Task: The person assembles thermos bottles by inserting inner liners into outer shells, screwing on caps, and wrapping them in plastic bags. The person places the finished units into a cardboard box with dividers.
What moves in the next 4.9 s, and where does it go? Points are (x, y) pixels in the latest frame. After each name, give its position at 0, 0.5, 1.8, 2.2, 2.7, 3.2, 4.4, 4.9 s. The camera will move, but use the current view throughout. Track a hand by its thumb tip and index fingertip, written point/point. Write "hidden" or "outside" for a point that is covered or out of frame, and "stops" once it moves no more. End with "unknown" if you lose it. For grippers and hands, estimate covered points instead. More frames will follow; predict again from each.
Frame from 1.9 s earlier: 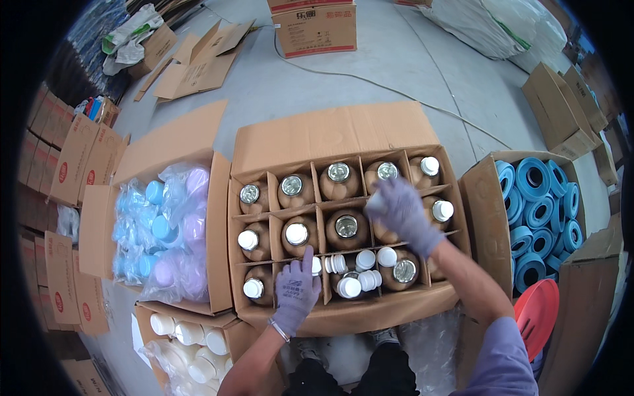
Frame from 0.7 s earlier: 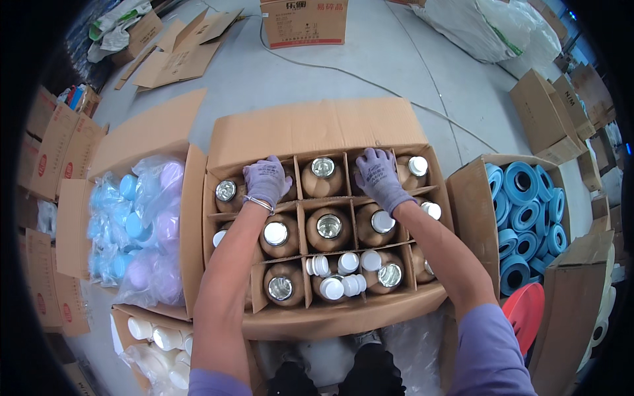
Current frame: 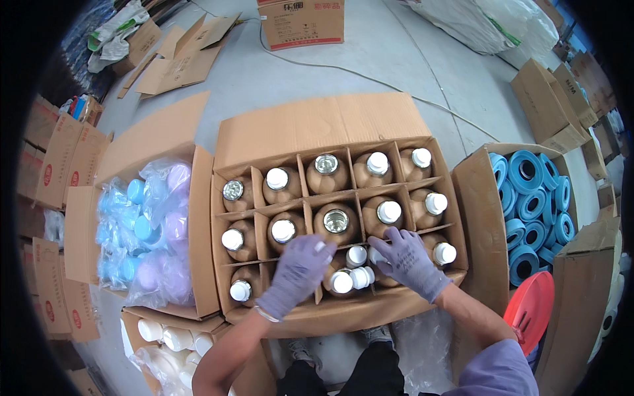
white stopper: (323, 249) (243, 184) (235, 186) stops
white stopper: (362, 277) (362, 277) (363, 269) (360, 254) (358, 249) hidden (338, 220) (338, 220)
left hand: (321, 257)/(324, 242) (253, 184)/(244, 174) (358, 282)/(347, 248) (360, 279)/(349, 259) (364, 248)/(346, 243) (351, 212)/(338, 200) outside (205, 380)/(180, 361)
right hand: (382, 259)/(376, 238) (385, 266)/(384, 246) (352, 253)/(352, 233) (386, 268)/(391, 249) (376, 254)/(382, 243) (376, 264)/(380, 248) (357, 300)/(354, 277) (387, 259)/(387, 233)

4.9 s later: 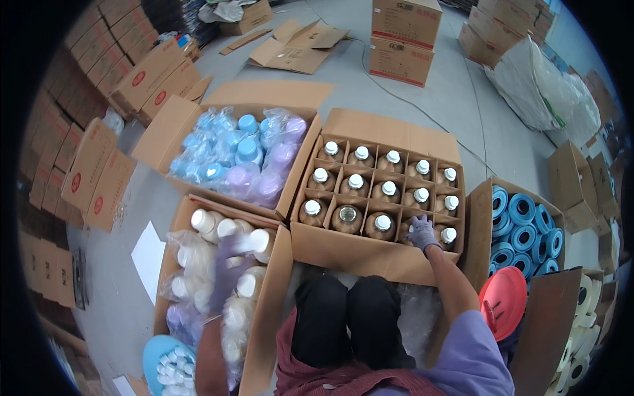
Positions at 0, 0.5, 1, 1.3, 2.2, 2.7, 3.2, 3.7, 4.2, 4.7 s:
white thermos shell: (252, 283) (252, 283) (252, 283) (252, 283) (252, 283) (252, 283) (338, 236) (367, 334) (376, 339) (343, 336)
white thermos cup lid: (247, 285) (247, 285) (247, 285) (247, 285) (247, 285) (247, 285) (266, 314) (382, 252) (442, 270) (429, 313)
left hand: (250, 260)/(240, 235) (346, 228)/(344, 207) (351, 225)/(353, 210) (354, 219)/(351, 206) (289, 224)/(278, 214) (230, 273)/(214, 256) (246, 319)/(256, 301) (383, 268)/(372, 225) (402, 309)/(410, 281) (346, 288)/(354, 268)
right hand: (408, 238)/(413, 220) (403, 238)/(407, 225) (406, 235)/(409, 227) (408, 231)/(410, 224) (421, 230)/(423, 223) (399, 217)/(403, 203) (406, 206)/(404, 179) (411, 318)/(412, 278) (450, 287)/(459, 271) (421, 313)/(424, 308)

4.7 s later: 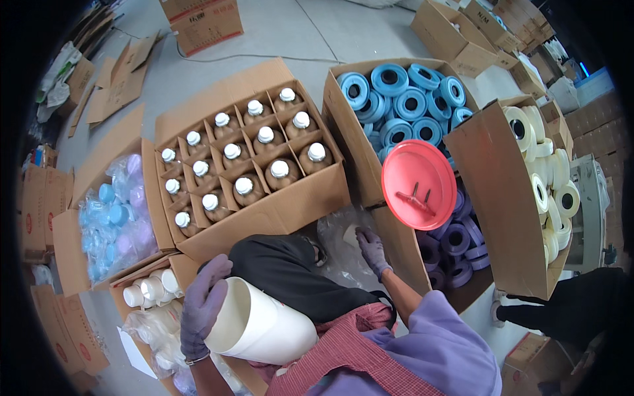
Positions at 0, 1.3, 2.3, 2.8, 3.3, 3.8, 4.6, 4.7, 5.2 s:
white thermos shell: (260, 325) (264, 325) (261, 325) (269, 315) (269, 315) (269, 315) (226, 338) (218, 329) (204, 313)
white thermos cup lid: (355, 236) (367, 213) (190, 143) (202, 132) stops
red plastic plate: (419, 184) (419, 184) (206, 155) (205, 146) stops
red two-pronged wrench: (416, 201) (416, 201) (216, 151) stops
silvered glass liner: (248, 190) (248, 190) (248, 190) (248, 190) (233, 189) (216, 233) (246, 321) (242, 313) (257, 289)
left hand: (224, 284)/(222, 259) (216, 273)/(220, 254) (237, 280)/(234, 258) (200, 242)/(204, 230) (205, 214)/(221, 212) (174, 215)/(180, 187) (237, 317)/(222, 303) (236, 312)/(222, 296) (206, 309)/(196, 290)
right hand: (354, 235)/(354, 229) (373, 236)/(372, 229) (229, 175)/(221, 169) (245, 193)/(233, 179) (240, 195)/(226, 178) (297, 255)/(268, 227) (251, 370)/(199, 347) (237, 366)/(187, 337) (248, 339)/(222, 287)

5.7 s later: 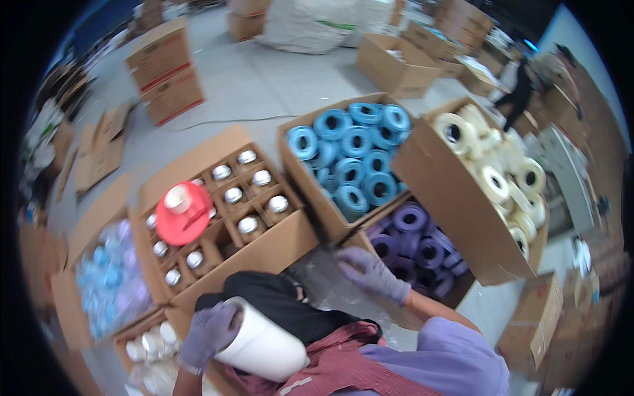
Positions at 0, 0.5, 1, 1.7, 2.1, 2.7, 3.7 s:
white thermos shell: (260, 342) (259, 337) (259, 356) (244, 361) (244, 361) (244, 361) (252, 372)
silvered glass liner: (235, 327) (233, 331) (230, 337) (222, 346) (222, 346) (222, 346) hidden
cream thermos base ring: hidden (488, 184) (273, 216) (163, 277) (192, 276) (209, 316) (235, 335)
left hand: (238, 318)/(233, 314) (234, 315)/(233, 310) (210, 274)/(227, 233) (154, 296)/(165, 266) (202, 310)/(173, 276) (223, 343)/(204, 309) (228, 337)/(229, 319)
right hand: (341, 270)/(336, 261) (485, 195)/(493, 180) (316, 195)/(303, 167) (191, 279)/(171, 262) (195, 273)/(189, 264) (226, 267)/(225, 268) (249, 327)/(241, 315)

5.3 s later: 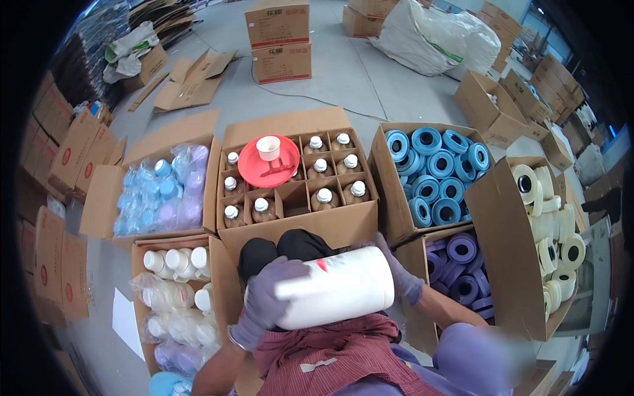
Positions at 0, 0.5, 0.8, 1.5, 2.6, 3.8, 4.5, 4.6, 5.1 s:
white thermos shell: (332, 289) (258, 245) (199, 231) (248, 281) (256, 294) (293, 300) (284, 300) (282, 306) (287, 308)
white thermos cup lid: (268, 148) (268, 148) (268, 148) (268, 148) (270, 156) (270, 256) (254, 251) (250, 258) (257, 260)
red two-pronged wrench: (275, 169) (275, 169) (285, 171) (292, 260) (280, 184) (271, 181) stops
cream thermos base ring: (381, 277) (284, 212) (185, 187) (276, 266) (223, 257) hidden hidden hidden hidden
clear plastic bag: hidden hidden hidden hidden hidden hidden (368, 273) (353, 281) (347, 260)
left hand: (305, 291)/(310, 278) (215, 259)/(218, 252) (193, 260)/(194, 249) (214, 268)/(225, 270) (235, 307)/(238, 300) (248, 309)/(253, 294) (261, 228)/(264, 220) (259, 232)/(260, 223) (284, 228)/(284, 222)
right hand: (368, 238)/(350, 247) (304, 188)/(299, 185) (281, 175)/(282, 169) (288, 258)/(270, 250) (280, 174)/(282, 161) (271, 236)/(270, 249) (356, 266)/(368, 258) (343, 268)/(351, 257) (354, 276)/(353, 271)

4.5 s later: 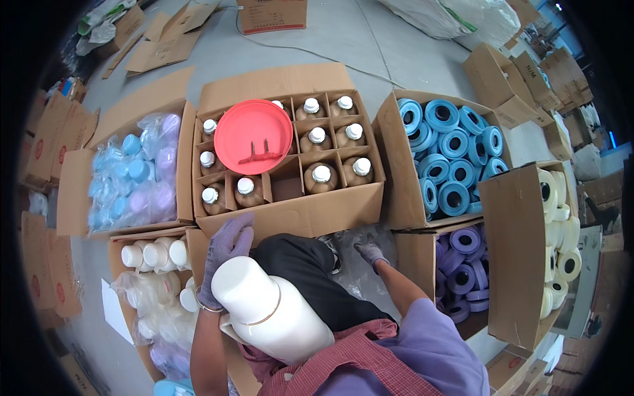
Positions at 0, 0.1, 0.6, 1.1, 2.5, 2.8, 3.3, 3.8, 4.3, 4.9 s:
white thermos shell: (282, 322) (280, 327) (286, 327) (286, 327) (300, 323) (258, 340) (121, 176) (158, 166) (153, 174) (144, 176)
white thermos cup lid: (244, 288) (240, 295) (249, 298) (249, 298) (260, 287) (191, 349) (99, 226) (158, 151) (146, 168) (127, 165)
clear plastic bag: (362, 252) (345, 260) (345, 253) (288, 190) (282, 292) (238, 341) (118, 183) (156, 160) (153, 169) (142, 174)
left hand: (246, 233)/(248, 219) (244, 237)/(244, 223) (274, 226)/(272, 214) (221, 184)/(224, 182) (253, 330)/(252, 305) (245, 357)/(248, 347) (117, 213)/(122, 212) (150, 190)/(146, 182) (170, 178)/(164, 183) (157, 147)/(143, 136)
right hand: (350, 245)/(362, 236) (335, 246)/(343, 232) (354, 271)/(351, 264) (342, 194)/(333, 181) (362, 348)/(353, 335) (322, 339)/(307, 325) (338, 260)/(337, 260) (304, 207)/(305, 204) (269, 157)/(264, 153) (200, 148)/(188, 132)

